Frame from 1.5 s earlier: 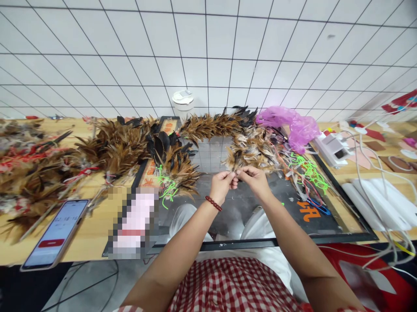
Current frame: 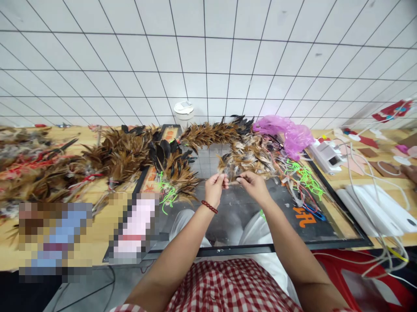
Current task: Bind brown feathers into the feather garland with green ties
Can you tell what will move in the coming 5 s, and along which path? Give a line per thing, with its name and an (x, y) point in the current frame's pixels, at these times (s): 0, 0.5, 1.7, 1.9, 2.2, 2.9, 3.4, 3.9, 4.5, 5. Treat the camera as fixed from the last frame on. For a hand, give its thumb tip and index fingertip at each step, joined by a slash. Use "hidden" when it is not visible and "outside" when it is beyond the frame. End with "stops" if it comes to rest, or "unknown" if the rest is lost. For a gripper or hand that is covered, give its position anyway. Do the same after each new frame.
small bunch of brown feathers: (225, 166) (235, 166) (233, 170) (236, 170) (223, 164) (214, 162) (232, 172) (225, 165) (237, 171) (217, 161)
left hand: (226, 173)/(227, 176) (236, 179)/(236, 186) (226, 179)/(229, 184) (230, 183)/(231, 189) (222, 175)/(225, 180) (219, 171)/(221, 175) (229, 180)/(230, 184) (230, 176)/(231, 181) (234, 179)/(233, 185) (224, 173)/(224, 175)

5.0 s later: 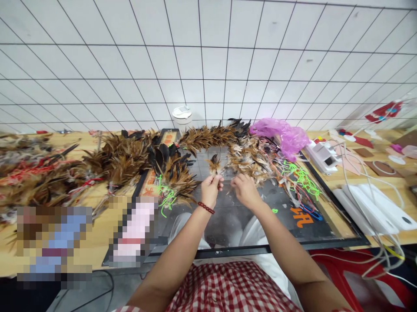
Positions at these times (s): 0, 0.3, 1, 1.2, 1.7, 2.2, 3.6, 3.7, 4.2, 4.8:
small bunch of brown feathers: (214, 164) (218, 165) (222, 165) (223, 166) (229, 170) (227, 167) (223, 165) (220, 165) (224, 167) (228, 169)
left hand: (222, 175)/(222, 177) (224, 176)/(225, 178) (228, 178)/(228, 182) (227, 178)/(227, 182) (230, 180)/(230, 186) (230, 180)/(229, 183) (227, 178)/(227, 181) (225, 177)/(225, 180) (226, 177)/(226, 179) (231, 181)/(232, 183)
right hand: (234, 185)/(232, 186) (237, 180)/(235, 181) (237, 175)/(239, 175) (237, 176)/(239, 175) (236, 176)/(238, 176) (240, 182)/(233, 179) (242, 176)/(240, 176) (241, 180)/(237, 180) (238, 180)/(236, 181) (235, 177)/(237, 176)

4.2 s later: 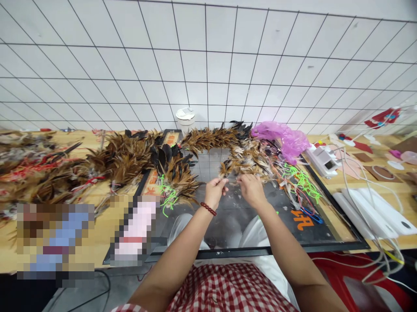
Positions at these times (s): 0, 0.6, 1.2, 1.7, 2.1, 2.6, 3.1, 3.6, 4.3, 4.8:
small bunch of brown feathers: (226, 168) (230, 171) (229, 170) (238, 172) (228, 170) (220, 165) (229, 170) (231, 172) (238, 173) (238, 174)
left hand: (228, 179)/(227, 181) (233, 182)/(234, 184) (234, 183)/(233, 187) (239, 188)/(241, 193) (231, 180)/(231, 185) (224, 175)/(224, 181) (232, 180)/(231, 185) (233, 181)/(230, 187) (238, 189)/(240, 193) (237, 191)/(240, 193)
right hand: (240, 181)/(237, 182) (237, 178)/(239, 177) (237, 181)/(236, 179) (236, 182)/(240, 190) (240, 181)/(236, 182) (242, 186)/(242, 188) (238, 178)/(240, 179) (235, 179)/(238, 178) (236, 183)/(238, 189) (237, 183)/(235, 188)

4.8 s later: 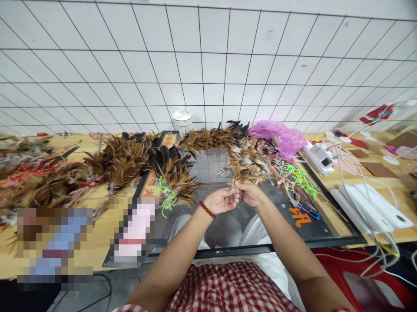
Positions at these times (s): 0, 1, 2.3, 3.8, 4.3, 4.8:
small bunch of brown feathers: (236, 173) (220, 165) (232, 170) (208, 165) (221, 166) (228, 171)
left hand: (235, 190)/(238, 192) (224, 177)/(224, 180) (233, 182)/(232, 188) (217, 173)/(218, 177) (223, 177)/(224, 181) (224, 182)/(226, 187)
right hand: (235, 183)/(233, 187) (241, 180)/(238, 177) (232, 182)/(232, 184) (232, 183)/(232, 179) (234, 184)/(233, 184) (234, 184)/(233, 185)

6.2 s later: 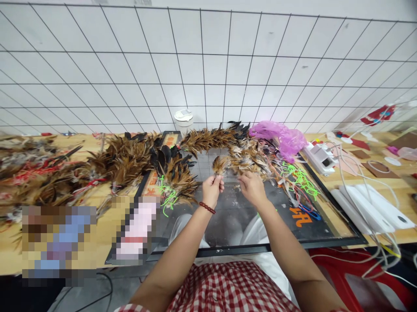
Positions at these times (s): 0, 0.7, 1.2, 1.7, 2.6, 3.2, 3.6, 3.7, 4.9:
small bunch of brown feathers: (220, 165) (226, 168) (225, 168) (226, 168) (207, 164) (201, 163) (228, 170) (231, 170) (255, 210)
left hand: (222, 174)/(223, 179) (228, 178)/(227, 182) (229, 178)/(228, 183) (229, 179)/(229, 183) (217, 171)/(217, 175) (211, 171)/(211, 174) (233, 182)/(232, 186) (235, 183)/(233, 187) (246, 218)/(245, 221)
right hand: (240, 182)/(237, 180) (236, 180)/(237, 181) (228, 188)/(228, 181) (234, 179)/(233, 182) (235, 180)/(231, 177) (236, 181)/(230, 184) (235, 180)/(232, 179) (234, 181)/(233, 181) (217, 179)/(218, 179)

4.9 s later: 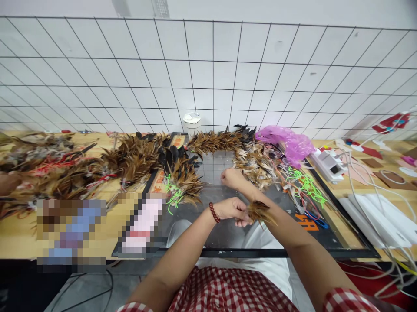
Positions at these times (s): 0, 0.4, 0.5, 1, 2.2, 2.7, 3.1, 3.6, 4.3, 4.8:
small bunch of brown feathers: (259, 212) (253, 203) (251, 199) (224, 166) (224, 167) (233, 171) (233, 171) (233, 171) (228, 168) (246, 177)
left hand: (250, 220)/(249, 223) (245, 213)/(246, 218) (243, 210)/(244, 215) (231, 178)/(231, 180) (230, 177)/(230, 179) (236, 181)/(236, 184) (235, 181)/(235, 184) (236, 181)/(235, 185) (232, 179)/(232, 182) (246, 189)/(244, 190)
right hand: (222, 180)/(223, 180) (218, 170)/(221, 169) (219, 170)/(221, 169) (271, 182)/(267, 180) (245, 182)/(245, 178) (241, 183)/(243, 181) (239, 184)/(238, 181) (238, 182)/(238, 182) (263, 170)/(248, 169) (244, 180)/(239, 169)

